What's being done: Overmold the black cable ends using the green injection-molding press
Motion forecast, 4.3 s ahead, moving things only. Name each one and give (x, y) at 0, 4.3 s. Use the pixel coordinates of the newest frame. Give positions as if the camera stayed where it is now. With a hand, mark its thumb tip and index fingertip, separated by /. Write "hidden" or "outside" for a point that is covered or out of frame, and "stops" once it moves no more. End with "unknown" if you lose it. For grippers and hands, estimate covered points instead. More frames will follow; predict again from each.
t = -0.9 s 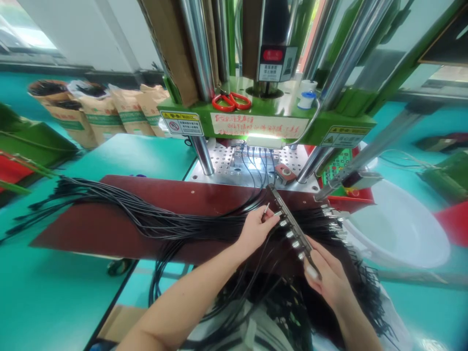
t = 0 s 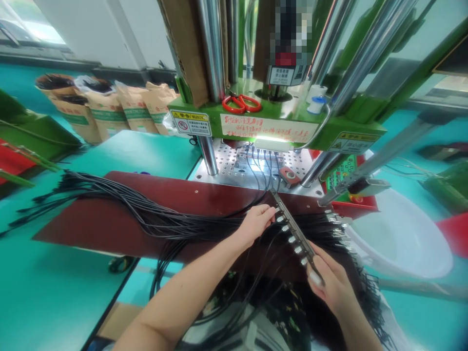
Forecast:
metal connector fixture bar: (295, 236) (296, 219)
bunch of black cables: (260, 181) (272, 184)
bunch of black cables: (269, 259) (271, 226)
left hand: (277, 207)/(273, 221) (276, 162)/(283, 166)
right hand: (313, 253)/(303, 240) (295, 146)/(291, 151)

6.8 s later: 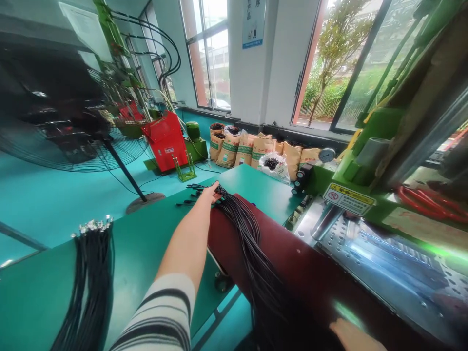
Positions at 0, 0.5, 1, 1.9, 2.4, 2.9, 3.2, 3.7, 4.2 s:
bunch of black cables: hidden hidden outside (427, 324) (414, 315) (398, 310) (397, 311) (393, 311) (388, 309)
left hand: (218, 181)/(220, 183) (285, 286)/(287, 282) outside (444, 328)/(452, 342) (429, 311)/(439, 323) (382, 264)/(398, 258) (371, 262)/(387, 268) (379, 256)/(372, 245) (376, 252)/(374, 245)

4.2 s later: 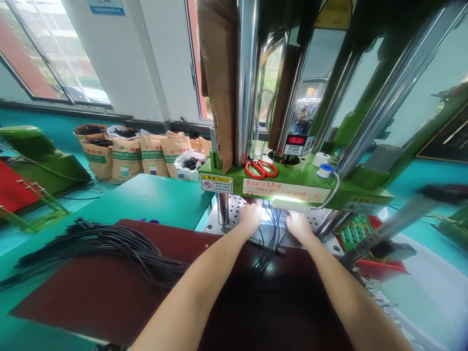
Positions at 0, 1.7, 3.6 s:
left hand: (259, 211)/(260, 205) (272, 211)/(271, 208) (281, 214)/(276, 210)
right hand: (290, 216)/(287, 213) (275, 207)/(273, 207) (280, 213)/(279, 211)

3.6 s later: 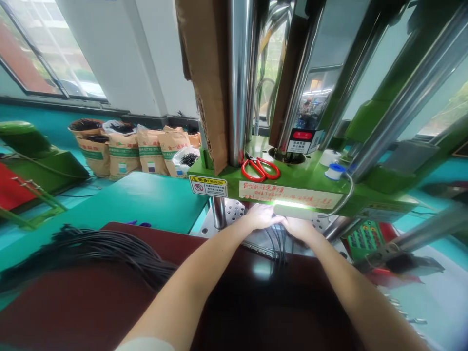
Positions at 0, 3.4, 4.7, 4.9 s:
bunch of black cables: (278, 248) (284, 270) stops

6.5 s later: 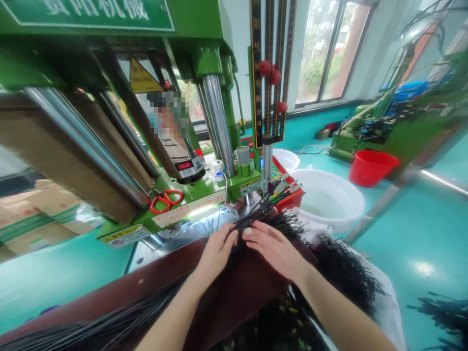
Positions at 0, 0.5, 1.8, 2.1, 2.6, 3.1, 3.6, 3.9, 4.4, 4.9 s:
metal connector fixture bar: hidden (242, 222) (231, 229) (232, 228) (254, 237) (256, 241) (261, 237) (258, 240) (259, 240) (256, 245)
bunch of black cables: (250, 217) (277, 298) (246, 304) (246, 308) (252, 313) (258, 317) (258, 309) stops
right hand: (262, 232)/(253, 223) (268, 271)/(248, 279) (251, 220)/(243, 219) (255, 224)/(250, 225) (267, 244)/(266, 254) (268, 248)/(261, 247) (272, 246)/(266, 238) (270, 249)/(264, 241) (270, 249)/(264, 240) (269, 252)/(262, 244)

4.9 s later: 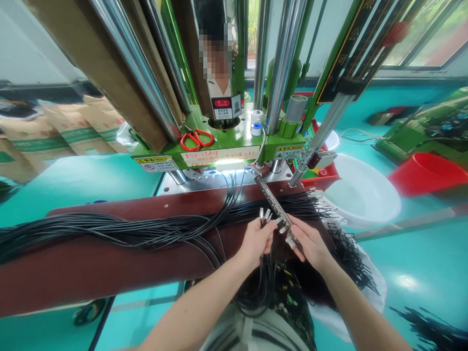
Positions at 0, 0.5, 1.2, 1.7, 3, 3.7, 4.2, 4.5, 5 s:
metal connector fixture bar: (279, 214) (275, 214) (277, 217) (274, 220) (273, 222) (273, 223) (271, 224) (274, 206) (242, 193)
bunch of black cables: (267, 268) (265, 269) (265, 266) (265, 266) (261, 263) (261, 260) (260, 263) (269, 243) (248, 223)
left hand: (280, 218)/(272, 226) (276, 219)/(268, 226) (268, 213)/(263, 221) (267, 215)/(261, 222) (252, 205)/(251, 219) (251, 208)/(246, 224) (251, 208)/(251, 221) (252, 238)/(253, 221) (220, 226)/(227, 224)
right hand: (291, 225)/(283, 215) (287, 228)/(279, 216) (288, 227)/(280, 217) (284, 231)/(278, 218) (285, 229)/(277, 219) (285, 231)/(277, 221) (283, 230)/(276, 221) (292, 218)/(287, 207) (257, 188)/(255, 189)

